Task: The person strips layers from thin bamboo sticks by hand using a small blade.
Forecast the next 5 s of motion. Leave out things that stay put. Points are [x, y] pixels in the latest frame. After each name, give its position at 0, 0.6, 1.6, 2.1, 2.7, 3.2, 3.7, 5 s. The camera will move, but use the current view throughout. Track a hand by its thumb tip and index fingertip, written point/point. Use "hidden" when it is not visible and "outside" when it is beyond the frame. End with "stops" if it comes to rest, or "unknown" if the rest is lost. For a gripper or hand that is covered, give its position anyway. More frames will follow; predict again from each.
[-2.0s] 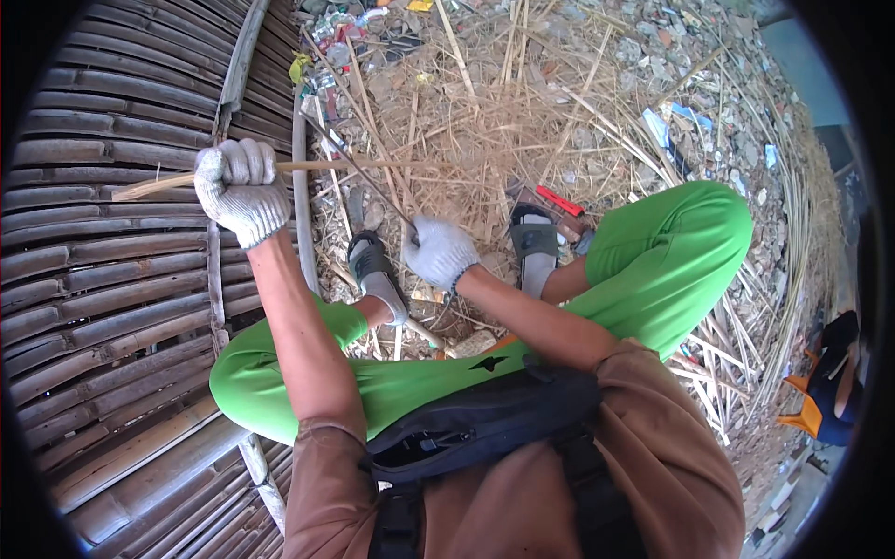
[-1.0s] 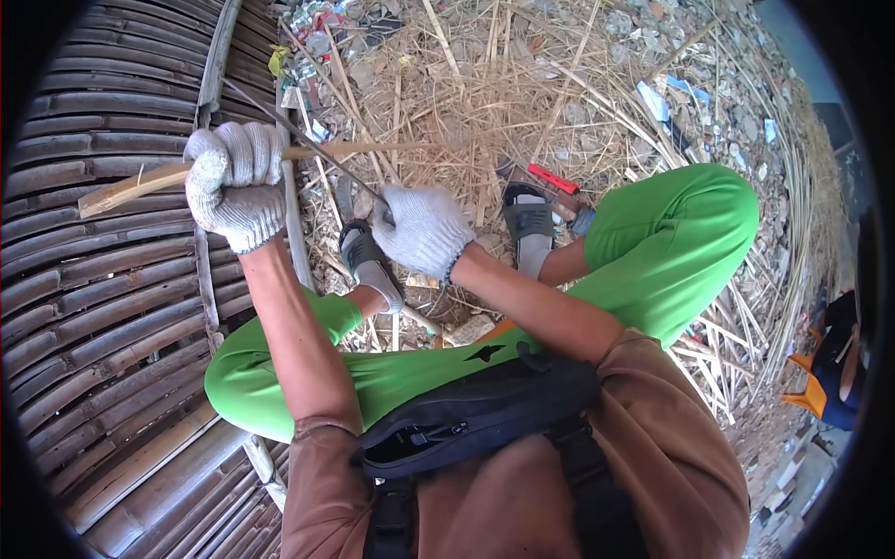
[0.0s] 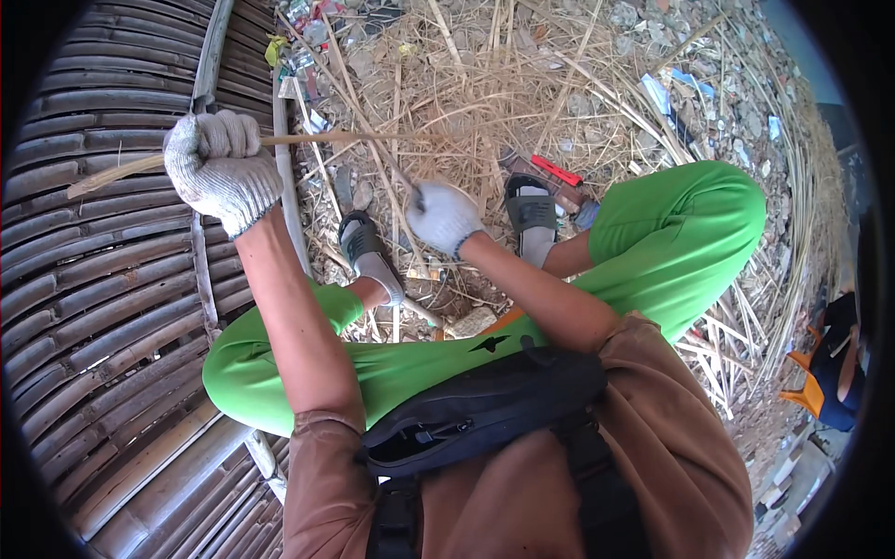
thin bamboo strip: [277, 140] [274, 149] [273, 144] [281, 147] [280, 155] [280, 178] [290, 163] [292, 130]
machete with curved wooden handle: [386, 157] [459, 178] [382, 149] [374, 142] [327, 153] [324, 158] [411, 166] [343, 150]
left hand: [186, 123]/[205, 162] [179, 149]/[198, 175] [190, 158]/[206, 176] [194, 161]/[207, 182] [194, 194]/[201, 199] [207, 222]/[210, 218] [212, 211]/[213, 206] [220, 134]/[233, 150]
right hand: [412, 204]/[424, 204] [450, 205]/[461, 204] [403, 208]/[412, 203] [411, 202]/[419, 197] [395, 210]/[405, 204] [403, 217]/[410, 208] [428, 202]/[437, 201] [393, 199]/[403, 197]

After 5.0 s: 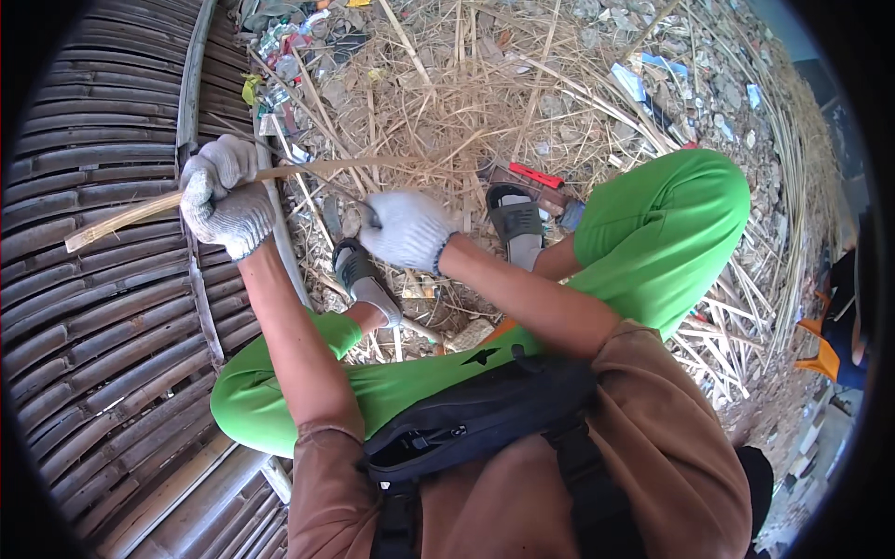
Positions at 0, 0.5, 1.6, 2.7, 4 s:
machete with curved wooden handle: [324, 182] [313, 172] [440, 189] [306, 172] [440, 183]
left hand: [203, 185]/[217, 197] [207, 173]/[223, 185] [207, 175]/[224, 188] [209, 194]/[225, 210] [198, 168]/[208, 180]
right hand: [377, 225]/[387, 221] [375, 227]/[387, 223] [448, 218]/[455, 211] [374, 228]/[384, 218] [448, 224]/[459, 221]

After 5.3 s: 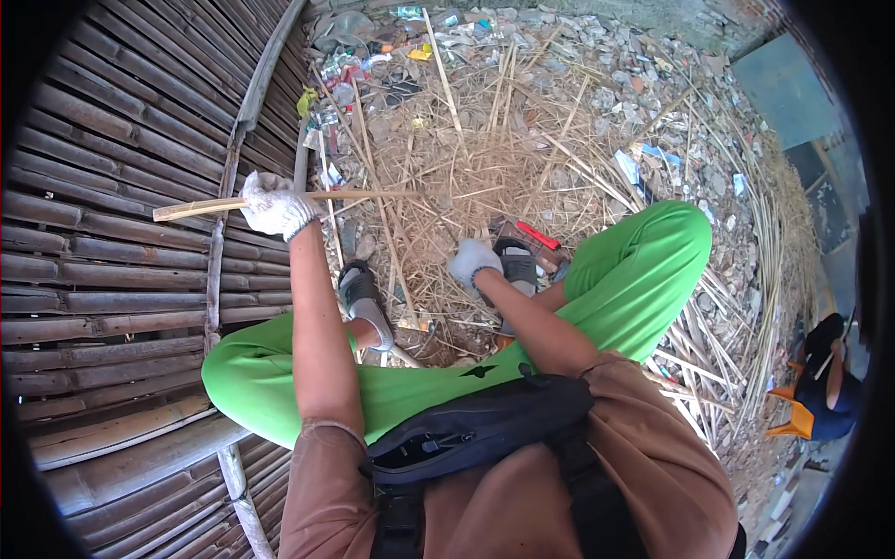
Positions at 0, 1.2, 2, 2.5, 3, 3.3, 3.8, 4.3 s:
thin bamboo strip: [310, 196] [300, 209] [309, 192] [367, 113] [525, 141] [563, 139] [531, 160] [502, 174]
machete with curved wooden handle: [447, 229] [438, 219] [465, 232] [427, 165] [515, 124] [564, 125] [557, 142] [544, 158]
left hand: [255, 172]/[262, 187] [232, 195]/[246, 208] [269, 172]/[276, 187] [413, 139]/[407, 153] [429, 210]/[425, 195] [438, 241]/[428, 231] [335, 197]/[341, 203] [417, 195]/[413, 170]
right hand: [454, 260]/[464, 257] [452, 260]/[462, 258] [463, 262]/[477, 264] [425, 226]/[433, 226] [492, 164]/[485, 173] [539, 144]/[528, 152] [535, 150]/[525, 156] [525, 159]/[519, 165]

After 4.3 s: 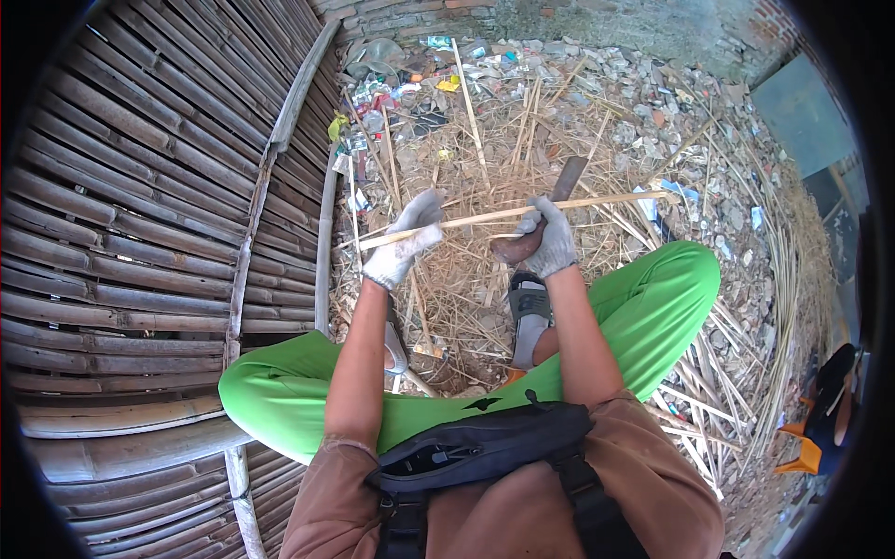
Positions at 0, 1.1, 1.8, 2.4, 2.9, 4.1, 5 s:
thin bamboo strip: [517, 211] [333, 214] [333, 206] [333, 210] [345, 201] [346, 197] [354, 185]
machete with curved wooden handle: [559, 196] [539, 227] [399, 241] [395, 222] [434, 232] [392, 223] [457, 254]
left hand: [435, 228]/[433, 203] [242, 177]/[268, 168] [239, 191]/[292, 173] [234, 199]/[293, 185] [245, 184]/[305, 180] [249, 174]/[303, 164] [261, 153]/[312, 155]
right hand: [541, 196]/[535, 202] [509, 235]/[504, 245] [406, 284]/[420, 285] [424, 276]/[435, 280] [446, 273]/[456, 275] [424, 278]/[430, 275] [452, 284]/[461, 287]

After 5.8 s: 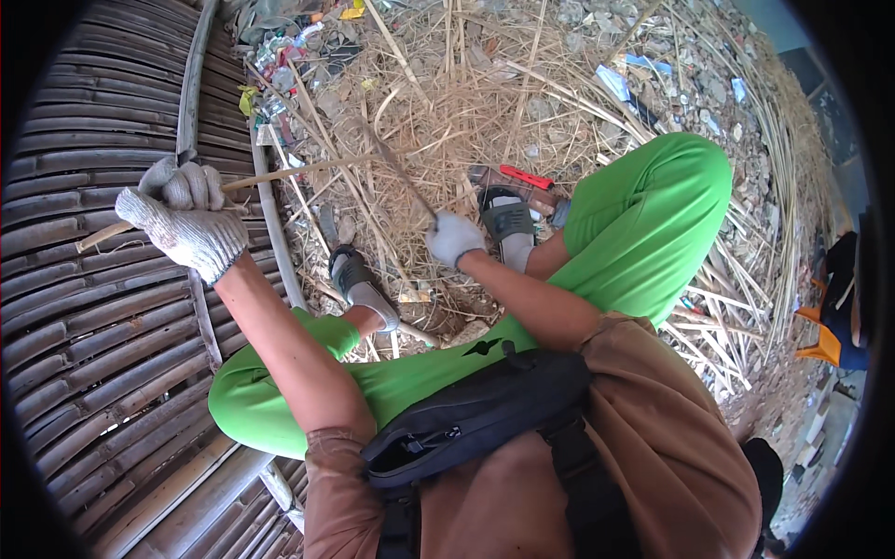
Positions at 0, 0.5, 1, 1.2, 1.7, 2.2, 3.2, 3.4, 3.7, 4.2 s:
machete with curved wooden handle: [408, 182] [424, 190] [309, 190] [447, 190] [428, 181] [436, 180] [395, 192] [292, 191] [385, 184] [377, 166]
left hand: [117, 207]/[171, 178] [120, 205]/[170, 172] [123, 197]/[166, 171] [131, 183]/[175, 163] [131, 201]/[180, 203] [141, 195]/[187, 199] [144, 208]/[184, 213] [143, 213]/[185, 219] [142, 204]/[183, 210] [146, 200]/[189, 211]
right hand: [421, 229]/[430, 227] [429, 227]/[439, 226] [375, 235]/[387, 231] [441, 223]/[453, 226] [430, 229]/[440, 224] [439, 222]/[449, 223] [403, 216]/[413, 214] [374, 233]/[384, 227] [398, 218]/[408, 216] [406, 216]/[414, 214]

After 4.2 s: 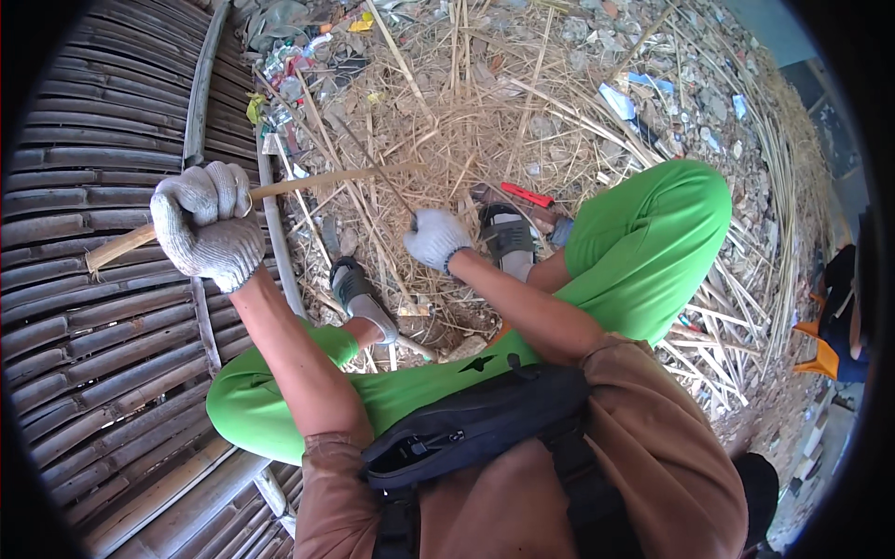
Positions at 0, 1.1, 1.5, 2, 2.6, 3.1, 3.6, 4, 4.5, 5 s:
thin bamboo strip: [266, 190] [259, 194] [266, 195] [269, 204] [256, 209] [249, 204] [249, 202] [246, 207] [260, 197] [255, 206]
machete with curved wooden handle: [385, 176] [294, 187] [409, 197] [406, 192] [352, 168] [409, 188] [436, 192] [411, 190] [451, 188] [413, 189]
left hand: [156, 196]/[198, 210] [167, 214]/[201, 218] [177, 213]/[209, 217] [180, 237]/[206, 240] [175, 245]/[196, 245] [160, 226]/[185, 235] [162, 204]/[184, 226] [161, 203]/[183, 224] [167, 192]/[188, 213] [162, 207]/[179, 218]
right hand: [411, 227]/[419, 226] [364, 239]/[377, 236] [421, 236]/[431, 237] [418, 232]/[429, 234] [413, 233]/[420, 228] [428, 242]/[434, 233] [440, 237]/[451, 239] [431, 239]/[440, 236] [457, 234]/[468, 232] [433, 233]/[446, 229]

